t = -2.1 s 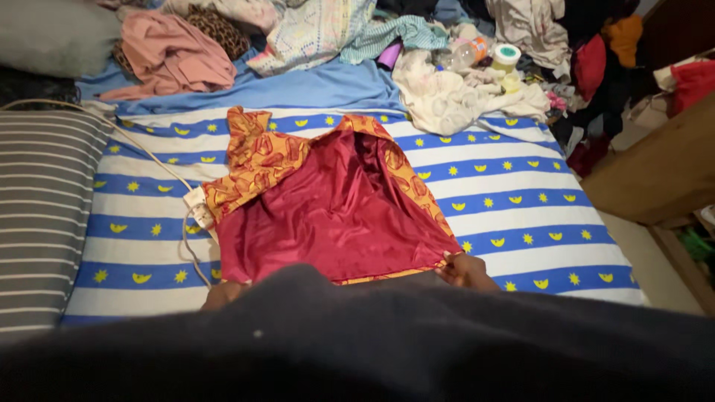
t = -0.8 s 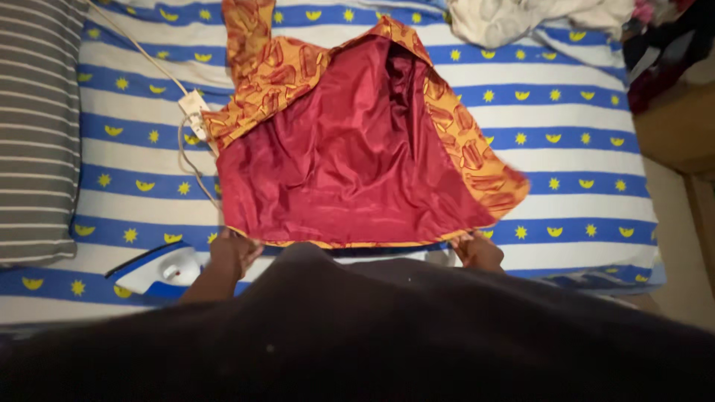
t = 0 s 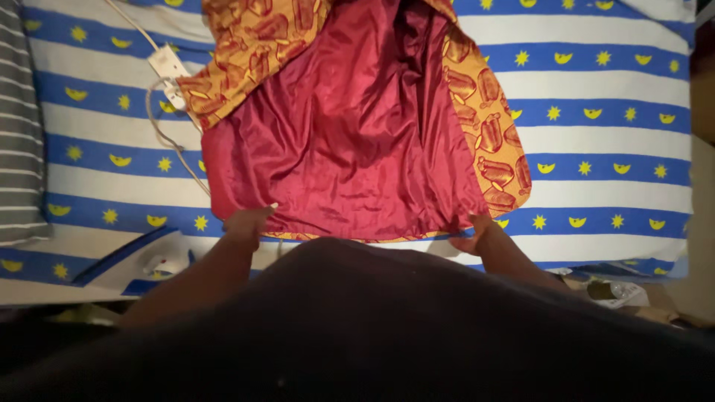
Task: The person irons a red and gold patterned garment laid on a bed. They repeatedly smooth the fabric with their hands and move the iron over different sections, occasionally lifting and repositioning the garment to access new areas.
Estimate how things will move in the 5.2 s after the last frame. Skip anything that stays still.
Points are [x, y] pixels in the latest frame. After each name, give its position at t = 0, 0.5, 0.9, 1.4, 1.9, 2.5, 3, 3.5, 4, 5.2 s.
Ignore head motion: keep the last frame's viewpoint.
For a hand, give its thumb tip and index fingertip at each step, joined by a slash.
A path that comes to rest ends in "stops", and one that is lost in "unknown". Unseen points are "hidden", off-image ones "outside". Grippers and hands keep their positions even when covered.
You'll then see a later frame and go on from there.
red and gold patterned jacket: [352, 112] [348, 128] [361, 124] [361, 124] [356, 123] [358, 131] [378, 117] [368, 102] [362, 114] [373, 135]
left hand: [269, 202]/[249, 221] [258, 234]/[244, 246] [279, 133]/[278, 151] [276, 23]/[301, 51] [240, 50]/[261, 62] [301, 48]/[323, 54] [300, 39]/[306, 47] [283, 53]/[289, 46] [293, 210]/[291, 216] [346, 210]/[342, 198]
right hand: [467, 216]/[459, 224] [469, 244]/[464, 251] [452, 174]/[445, 179] [446, 13]/[422, 26] [454, 24]/[447, 23] [475, 39]/[469, 31] [521, 38]/[540, 34] [405, 182]/[403, 198] [458, 205]/[455, 210] [502, 226]/[498, 233]

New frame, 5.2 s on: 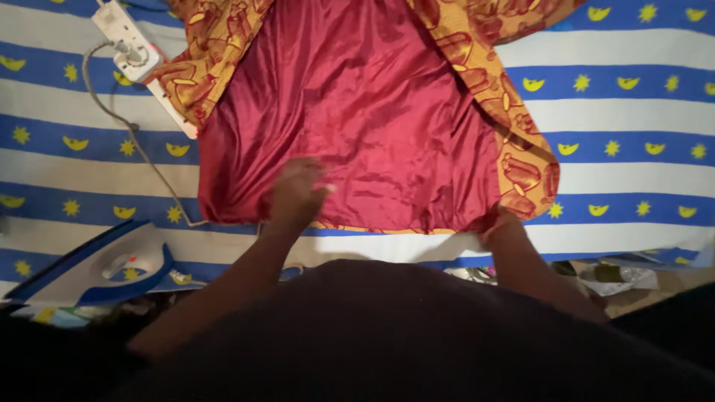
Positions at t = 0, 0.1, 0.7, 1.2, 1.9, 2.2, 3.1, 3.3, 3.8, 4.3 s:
red and gold patterned jacket: [357, 89] [354, 88] [345, 93] [334, 99] [342, 103] [345, 103] [333, 104] [334, 106] [334, 106] [335, 84]
left hand: [329, 187]/[324, 172] [338, 203]/[332, 161] [264, 233]/[219, 249] [232, 294]/[231, 293] [255, 213]/[247, 215] [250, 233]/[232, 227] [262, 153]/[246, 139] [297, 145]/[311, 139] [337, 196]/[327, 198] [261, 100]/[231, 81]
right hand: [496, 196]/[491, 203] [517, 193]/[512, 199] [453, 210]/[429, 220] [366, 225]/[352, 236] [478, 212]/[472, 215] [473, 224]/[474, 227] [475, 141]/[471, 130] [433, 124]/[414, 120] [378, 206]/[369, 216] [482, 103]/[470, 100]

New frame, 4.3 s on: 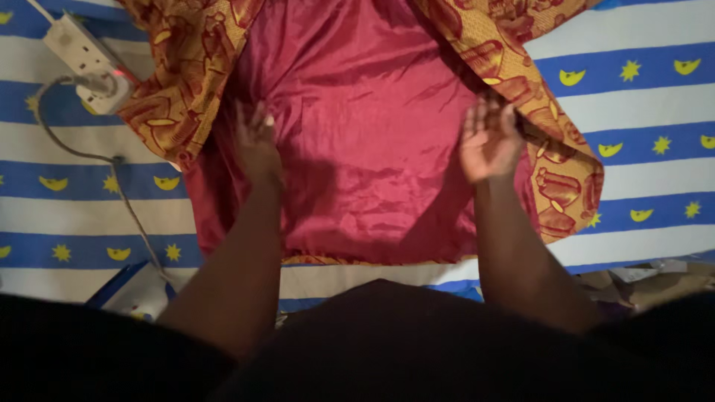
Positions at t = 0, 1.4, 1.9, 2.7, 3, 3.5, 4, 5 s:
red and gold patterned jacket: [352, 100] [387, 341] stops
blue and white iron: [132, 293] [132, 293] [141, 305] [100, 298] [91, 249] [472, 238] [431, 256] [371, 226]
left hand: [272, 120]/[239, 101] [192, 373]/[196, 369] [139, 341]/[136, 345] [29, 328]/[53, 314] outside [575, 347]/[551, 352] [368, 217]/[350, 203] [320, 215]/[307, 195]
right hand: [512, 108]/[498, 104] [374, 275]/[367, 259] [342, 361]/[341, 346] [363, 387]/[363, 369] outside outside/[547, 329] [438, 270]/[437, 244] [368, 244]/[378, 212]

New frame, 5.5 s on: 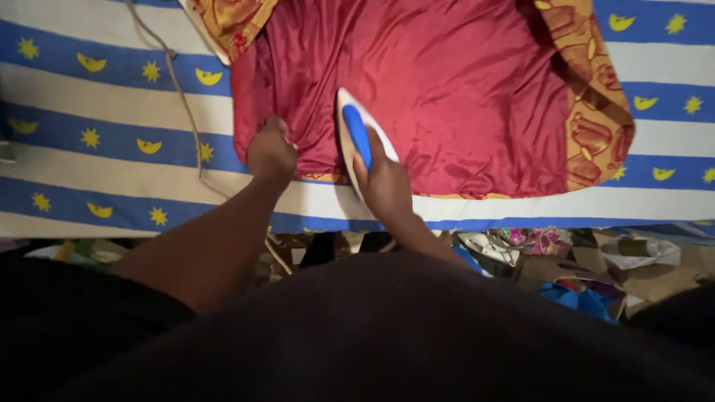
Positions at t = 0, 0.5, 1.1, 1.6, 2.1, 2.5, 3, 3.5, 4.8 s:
blue and white iron: [364, 148] [448, 146] [466, 161] [400, 177] [360, 178] [410, 146] [456, 150] [488, 150] [487, 183]
left hand: [288, 142]/[286, 130] [370, 160]/[355, 121] [340, 189]/[306, 189] [332, 191]/[328, 192] [313, 178]/[306, 179] [367, 170]/[352, 118] [366, 185]/[333, 110] [362, 186]/[334, 108] [354, 188]/[333, 112]
right hand: [355, 154]/[374, 122] [451, 146]/[480, 129] [463, 163]/[484, 137] [399, 190]/[399, 157] [357, 193]/[363, 160] [401, 150]/[424, 128] [452, 152]/[480, 138] [484, 153]/[513, 136] [490, 191]/[510, 166]

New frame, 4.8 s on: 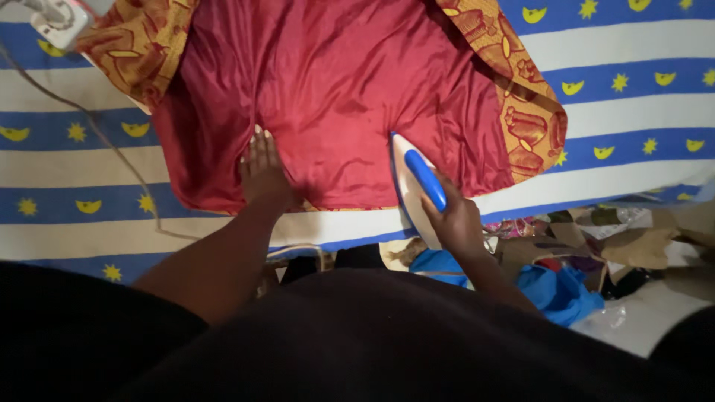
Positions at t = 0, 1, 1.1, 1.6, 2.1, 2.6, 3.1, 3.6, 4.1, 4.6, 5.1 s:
red and gold patterned jacket: [324, 69] [324, 69] [324, 69] [324, 69] [324, 69] [335, 66] [329, 71] [341, 72] [334, 54] stops
blue and white iron: [421, 188] [430, 101] [416, 129] [419, 192] [389, 207] [330, 191] [413, 182] [314, 207] [372, 159] [342, 163] [293, 30]
left hand: [301, 206]/[264, 135] [308, 195]/[269, 139] [303, 195]/[267, 139] [286, 199]/[263, 140] [288, 206]/[276, 200] [277, 201]/[276, 207] [267, 203]/[261, 210] [230, 211]/[236, 224] [272, 185]/[240, 165] [280, 88]/[272, 60] [263, 71]/[254, 50]
right hand: [424, 195]/[441, 167] [427, 97]/[443, 106] [413, 134]/[431, 134] [423, 202]/[436, 194] [399, 226]/[406, 212] [335, 212]/[338, 192] [414, 199]/[422, 192] [318, 227]/[325, 217] [366, 168]/[386, 169] [338, 185]/[348, 174] [280, 33]/[305, 37]

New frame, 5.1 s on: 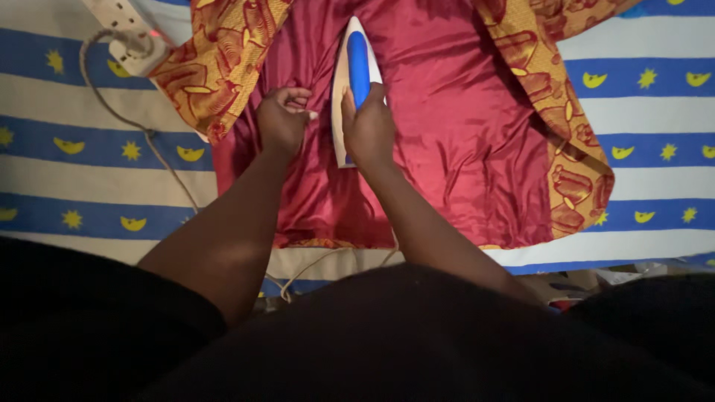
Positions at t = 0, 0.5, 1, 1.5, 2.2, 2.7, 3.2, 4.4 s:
blue and white iron: [356, 92] [356, 109] [389, 119] [424, 129] [395, 129] [377, 118] [348, 108] [465, 118]
left hand: [314, 117]/[309, 97] [311, 137]/[311, 126] [307, 132]/[308, 121] [310, 129]/[313, 120] [277, 62]/[317, 79] [303, 79]/[314, 82] [249, 57]/[279, 78] [324, 68]/[329, 73]
right hand: [346, 95]/[366, 98] [347, 115]/[369, 118] [384, 126]/[406, 125] [423, 134]/[445, 132] [390, 138]/[410, 137] [370, 128]/[391, 126] [336, 120]/[363, 113] [465, 115]/[477, 128]

